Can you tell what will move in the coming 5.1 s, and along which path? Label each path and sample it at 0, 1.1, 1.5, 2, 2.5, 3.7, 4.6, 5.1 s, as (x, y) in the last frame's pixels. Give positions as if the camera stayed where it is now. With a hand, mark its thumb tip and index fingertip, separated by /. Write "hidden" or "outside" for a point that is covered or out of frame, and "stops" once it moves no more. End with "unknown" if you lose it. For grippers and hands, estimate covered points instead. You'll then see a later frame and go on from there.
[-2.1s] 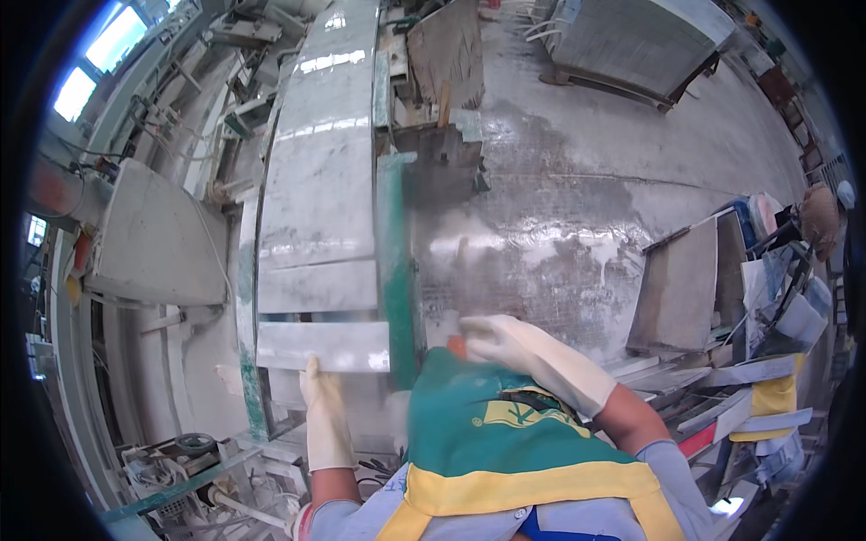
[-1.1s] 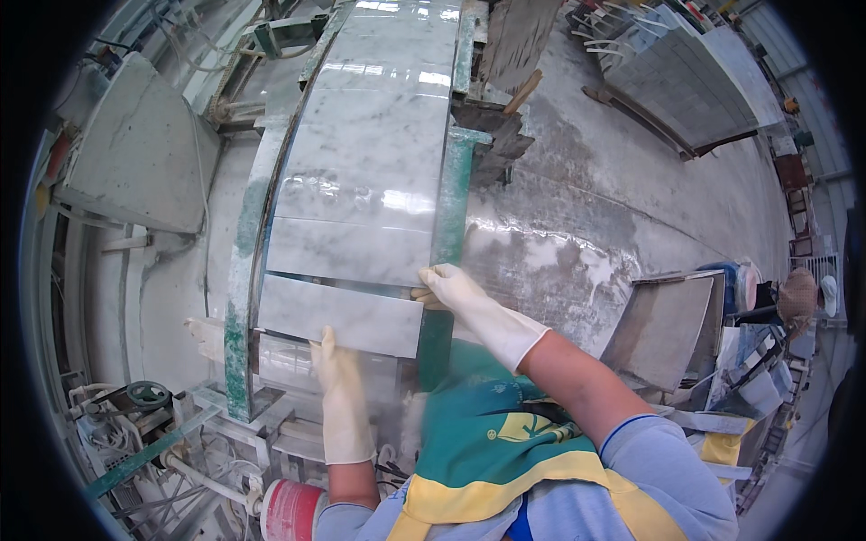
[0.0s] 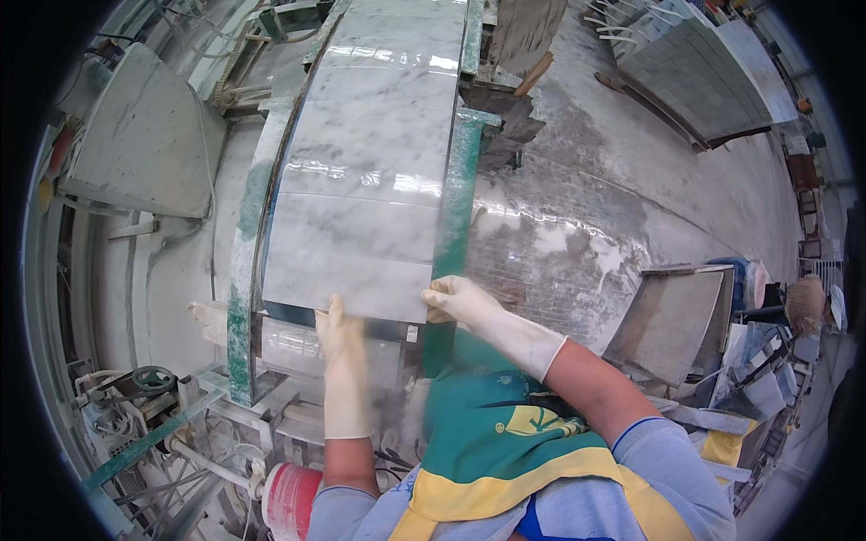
white marble tile: (346, 284) (347, 279) (345, 282) (345, 271) (342, 260) (333, 248) (365, 242) (365, 242)
white marble tile: hidden hidden hidden hidden hidden (664, 457) (456, 283) (358, 310)
left hand: (337, 295)/(322, 281) (357, 301)/(365, 314) (354, 300)/(363, 311) (352, 283)/(361, 313) (406, 259)/(389, 221) (406, 240)/(385, 206) (434, 299)/(427, 280) (347, 326)/(326, 311)
right hand: (423, 293)/(426, 299) (425, 289)/(430, 292) (422, 289)/(426, 290) (430, 274)/(427, 278) (660, 387)/(671, 386) (647, 450)/(653, 452) (495, 351)/(491, 307) (477, 347)/(465, 309)

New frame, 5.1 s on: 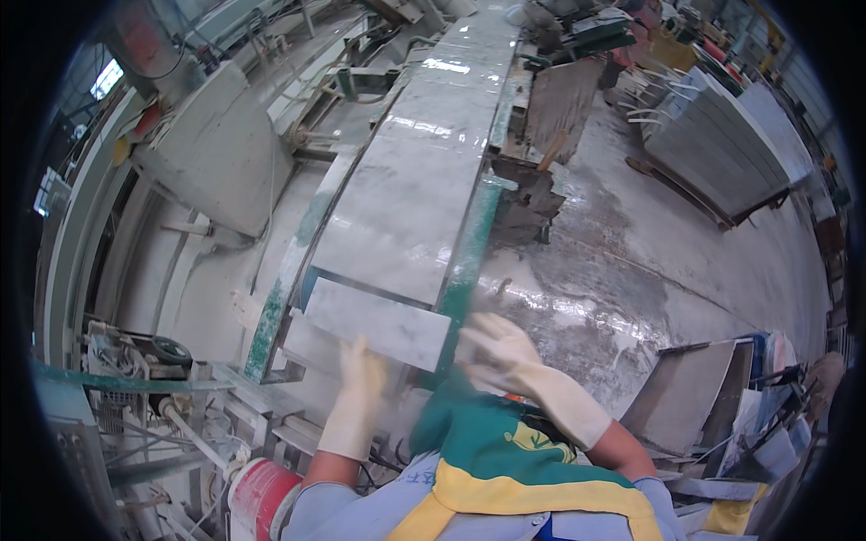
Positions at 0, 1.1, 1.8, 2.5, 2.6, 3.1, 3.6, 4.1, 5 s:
white marble tile: (377, 325) (362, 309) (363, 301) (360, 289) (357, 288) (361, 284) (365, 280) hidden hidden
left hand: (365, 335)/(351, 321) (356, 316)/(341, 303) (348, 319)/(331, 318) (392, 293)/(366, 263) (392, 292)/(364, 260) unknown
right hand: (472, 367)/(465, 330) (554, 374)/(561, 352) (603, 411)/(612, 400) (629, 513)/(646, 527) (624, 514)/(643, 527) unknown

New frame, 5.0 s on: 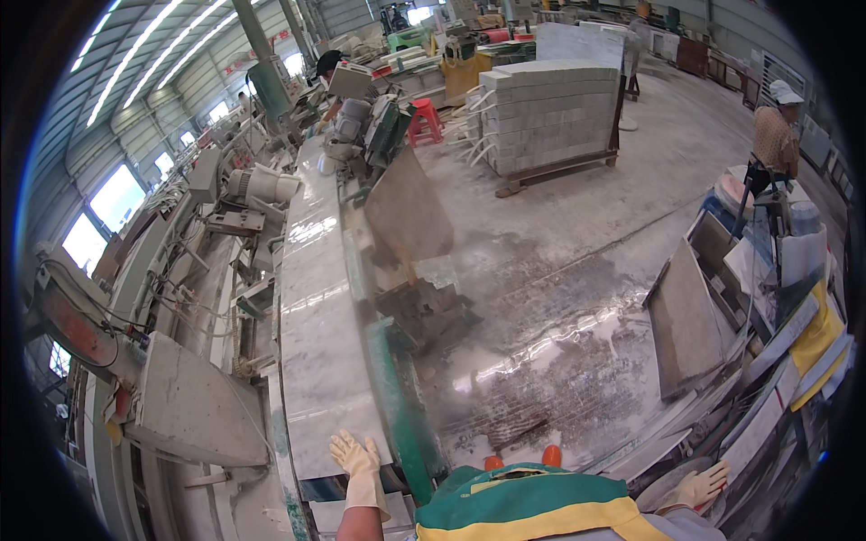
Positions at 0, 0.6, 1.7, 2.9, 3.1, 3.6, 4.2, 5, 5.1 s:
white marble tile: (754, 433) (754, 433) (744, 444) (450, 403) (380, 451) (345, 483) (348, 479) (347, 470) (348, 471)
right hand: (697, 477)/(728, 461) (692, 483)/(721, 468) (716, 480)/(735, 484) (523, 447)/(524, 396) (460, 459)/(439, 420) (521, 431)/(521, 405) (521, 434)/(521, 411) (631, 419)/(636, 402) (671, 411)/(680, 396)

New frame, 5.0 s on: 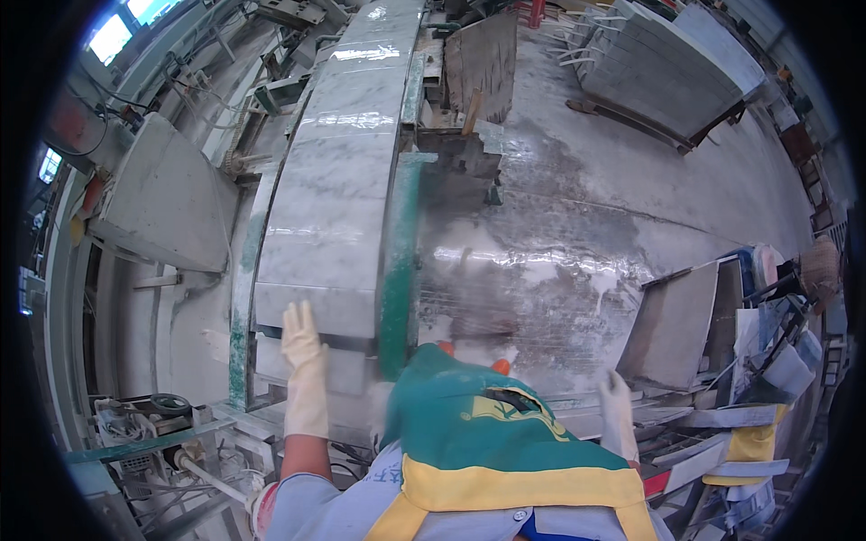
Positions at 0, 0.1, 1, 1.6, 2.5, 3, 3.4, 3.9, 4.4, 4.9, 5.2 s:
white marble tile: (315, 310) (315, 311) (313, 300) (318, 292) stops
left hand: (322, 340)/(303, 306) (330, 336)/(320, 295) (319, 317)/(320, 276) (413, 349)/(416, 323) (410, 335)/(417, 319) (411, 330)/(421, 315) (414, 328)/(423, 315) (417, 331)/(428, 321) (424, 335)/(431, 322) (416, 351)/(425, 336) (416, 354)/(425, 340)
right hand: (600, 384)/(610, 371) (630, 400)/(642, 392) (653, 468)/(661, 475) (650, 475)/(657, 481) (643, 467)/(662, 476) (641, 462)/(662, 471) (640, 462)/(661, 469) (635, 464)/(655, 470) (648, 455)/(666, 471) (636, 480)/(653, 490) (635, 484)/(648, 490)

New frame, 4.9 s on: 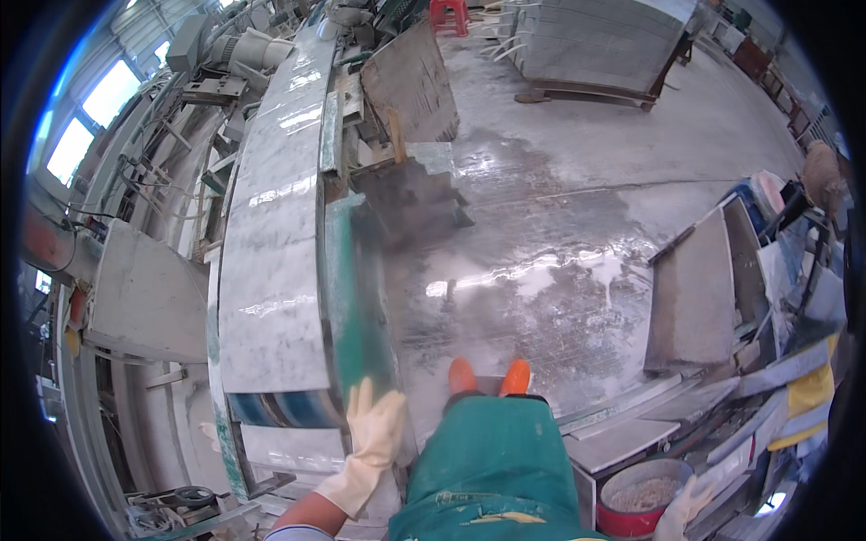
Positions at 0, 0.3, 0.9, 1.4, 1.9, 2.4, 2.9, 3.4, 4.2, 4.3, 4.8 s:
white marble tile: (724, 471) (724, 471) (730, 458) (755, 457) (414, 413) (285, 399) (285, 383) (282, 379) stops
left hand: (398, 414)/(403, 398) (398, 419)/(403, 403) (410, 398)/(413, 386) (414, 385)/(412, 368) (416, 419)/(418, 381) (289, 404)/(279, 397) (287, 387)/(277, 382) (280, 382)/(271, 380) (289, 394)/(281, 388) (288, 406)/(265, 387) (290, 374)/(282, 334)
right hand: (693, 478)/(715, 481) (692, 485)/(708, 487) (687, 472)/(717, 465) (751, 454)/(752, 443) (488, 452)/(453, 401) (557, 398)/(559, 361) (715, 425)/(726, 408) (729, 428)/(739, 419) (735, 433)/(745, 425) (740, 427)/(750, 422) (730, 433)/(742, 430)

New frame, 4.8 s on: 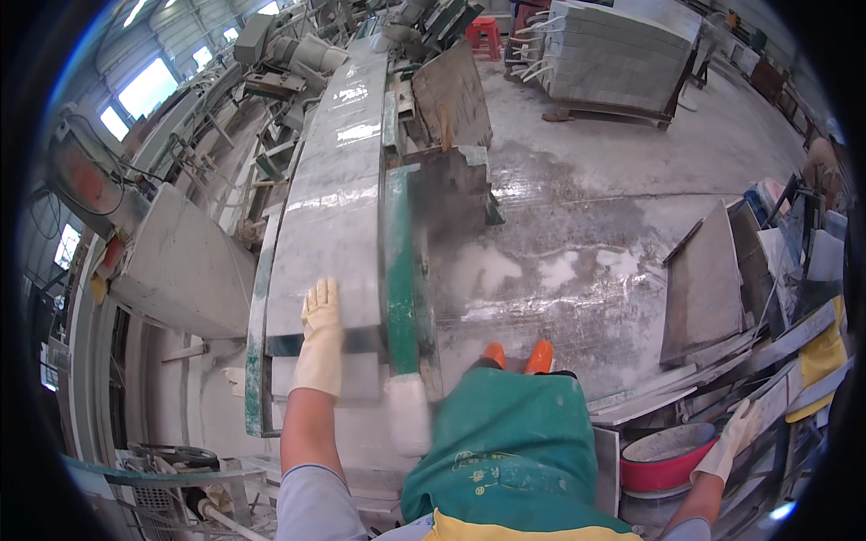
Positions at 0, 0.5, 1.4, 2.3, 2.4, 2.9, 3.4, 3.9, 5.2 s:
white marble tile: (767, 404) (767, 404) (767, 404) (767, 404) (767, 404) (748, 428) (762, 414) (513, 293) (324, 287)
left hand: (330, 317)/(330, 279) (382, 292)/(383, 260) (431, 305)/(436, 288) (427, 306)/(432, 294) (426, 306)/(431, 293) (435, 308)/(439, 293) (445, 307)/(446, 294) (479, 312)/(479, 290) (369, 333)/(364, 313)
right hand: (747, 402)/(759, 401) (737, 406)/(750, 403) (719, 414)/(739, 409) (742, 407)/(755, 405) (745, 405)/(758, 404) (715, 429)/(736, 428) (734, 421)/(754, 414) (571, 358)/(566, 292) (755, 400)/(765, 400)

